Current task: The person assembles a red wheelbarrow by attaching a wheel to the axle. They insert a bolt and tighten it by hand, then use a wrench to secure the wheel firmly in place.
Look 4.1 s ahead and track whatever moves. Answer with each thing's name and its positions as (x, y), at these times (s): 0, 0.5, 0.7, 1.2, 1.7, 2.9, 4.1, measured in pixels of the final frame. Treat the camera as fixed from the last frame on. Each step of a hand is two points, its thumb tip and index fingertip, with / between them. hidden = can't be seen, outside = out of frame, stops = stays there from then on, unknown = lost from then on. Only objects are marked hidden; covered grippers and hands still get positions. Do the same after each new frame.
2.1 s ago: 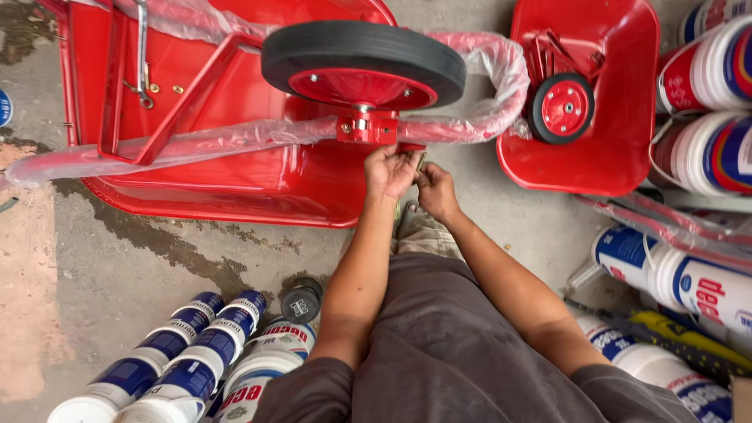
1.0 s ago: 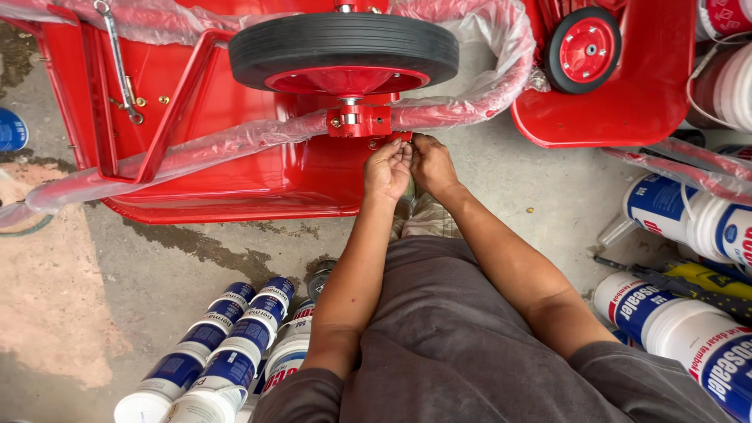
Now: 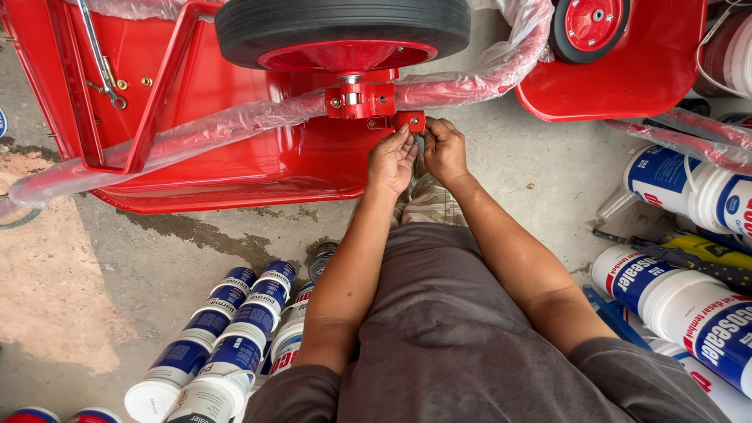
left hand: (408, 126)/(401, 132) (404, 118)/(403, 122) (394, 115)/(385, 111) (393, 119)/(387, 117) (348, 121)/(368, 105) (386, 112)/(379, 112) (381, 120)/(377, 118)
right hand: (424, 126)/(417, 124) (418, 117)/(414, 117) (414, 114)/(409, 119) (417, 112)/(415, 127) (418, 114)/(417, 127) (394, 123)/(398, 133) (393, 111)/(399, 118)

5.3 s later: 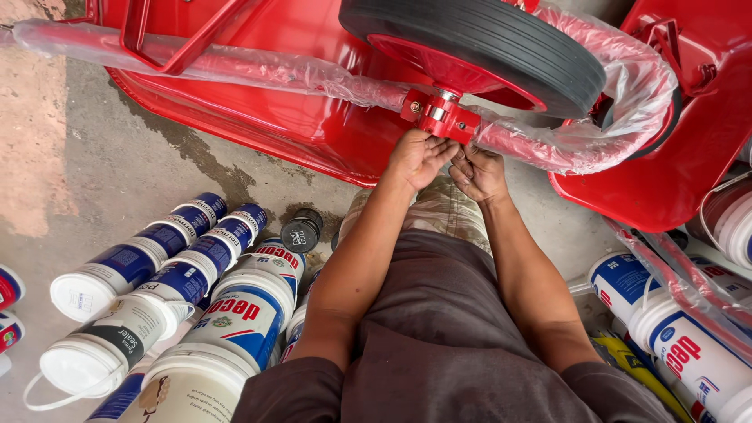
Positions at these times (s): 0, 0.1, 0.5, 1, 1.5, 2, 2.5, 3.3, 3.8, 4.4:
left hand: (437, 125)/(443, 129) (438, 127)/(443, 130) (445, 125)/(449, 119) (442, 136)/(445, 127) (442, 135)/(440, 134) (442, 124)/(441, 126) (446, 123)/(445, 127) (451, 124)/(449, 121) (446, 151)/(431, 136) (459, 135)/(432, 133)
right hand: (466, 138)/(464, 150) (464, 137)/(461, 149) (468, 135)/(463, 145) (470, 134)/(467, 140) (480, 123)/(477, 138) (484, 131)/(479, 148) (472, 118)/(468, 131) (447, 138)/(444, 145) (438, 139)/(434, 142) (446, 139)/(444, 135)

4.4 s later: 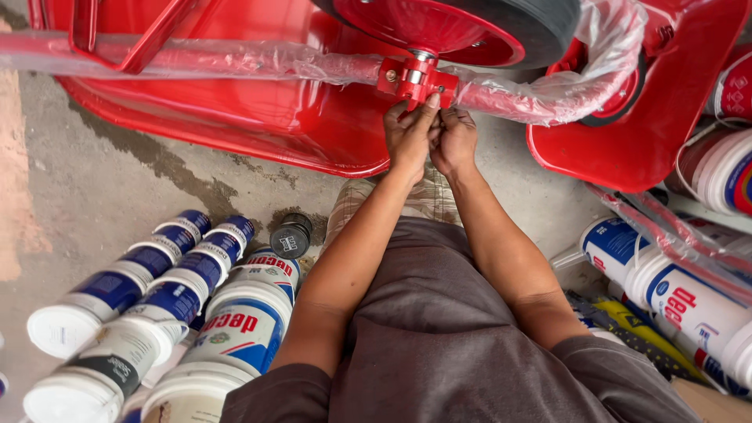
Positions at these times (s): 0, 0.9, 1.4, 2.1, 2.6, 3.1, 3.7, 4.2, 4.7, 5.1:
left hand: (438, 97)/(410, 104) (428, 117)/(436, 109) (449, 102)/(448, 106) (441, 91)/(447, 107) (448, 92)/(449, 107) (449, 92)/(447, 106) (449, 100)/(458, 115) (451, 94)/(456, 104) (444, 98)/(447, 106) (444, 94)/(445, 101)
right hand: (426, 107)/(422, 103) (447, 111)/(454, 78) (443, 115)/(445, 77) (441, 112)/(446, 79) (443, 111)/(449, 77) (444, 112)/(455, 86) (448, 113)/(453, 77) (450, 105)/(453, 73) (448, 111)/(455, 78) (447, 104)/(451, 67)

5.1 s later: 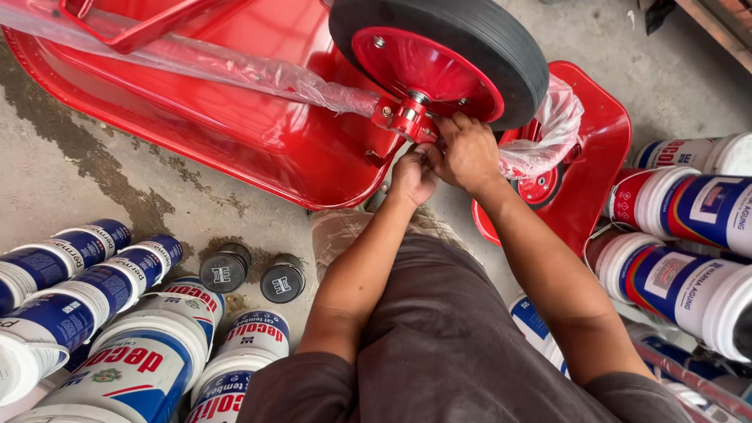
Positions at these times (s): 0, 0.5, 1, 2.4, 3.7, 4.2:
red metal support brace: (394, 149) (391, 149) (394, 145) (415, 161) (408, 170) (410, 170)
left hand: (422, 146)/(423, 151) (417, 134)/(418, 143) (417, 127)/(419, 135) (429, 122)/(405, 122) (427, 111)/(412, 109) (429, 114)/(412, 117)
right hand: (428, 151)/(436, 122) (431, 151)/(440, 118) (433, 149)/(442, 115) (420, 138)/(427, 142) (420, 144)/(424, 154) (428, 138)/(432, 158)

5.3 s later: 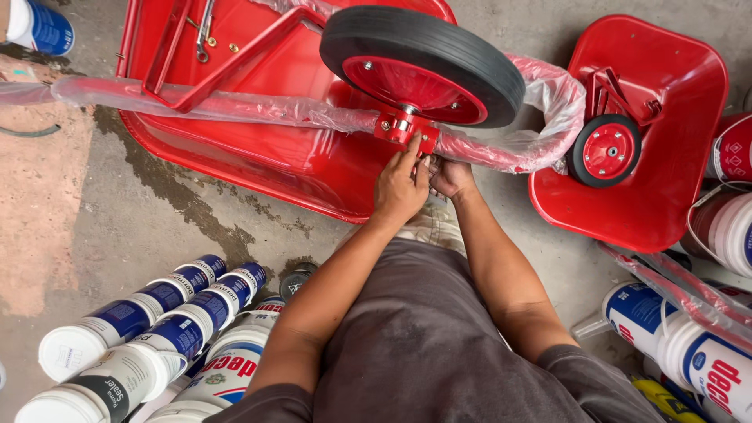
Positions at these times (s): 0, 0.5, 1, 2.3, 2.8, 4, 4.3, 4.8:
left hand: (426, 160)/(421, 133) (420, 144)/(424, 134) (423, 165)/(424, 169) (426, 164)/(417, 149) (435, 163)/(432, 162) (432, 162)/(431, 158) stops
right hand: (433, 148)/(433, 159) (421, 165)/(417, 170) (431, 142)/(434, 137) (426, 144)/(426, 139) (428, 143)/(429, 141) (426, 143)/(430, 144) (431, 145)/(436, 138) (439, 146)/(446, 139)

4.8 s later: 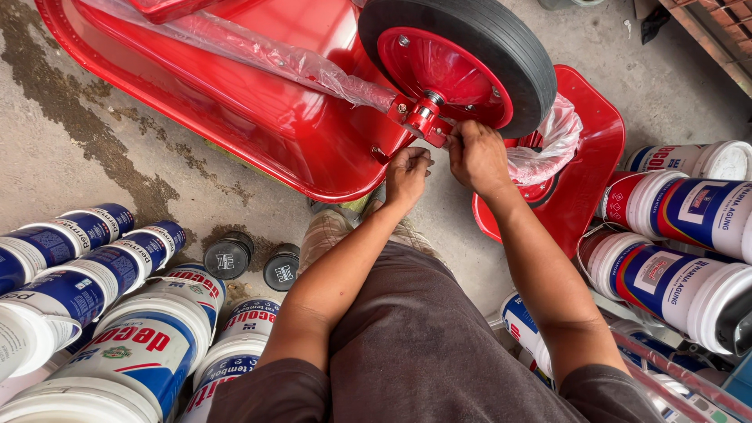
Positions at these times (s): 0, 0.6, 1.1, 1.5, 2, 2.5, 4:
left hand: (429, 154)/(428, 152) (438, 134)/(438, 147) (433, 133)/(432, 146) (438, 144)/(436, 130) (438, 137)/(437, 134) (434, 143)/(431, 144) (437, 146)/(428, 150)
right hand: (448, 140)/(455, 136) (441, 135)/(442, 134) (444, 132)/(445, 131) (445, 134)/(443, 129) stops

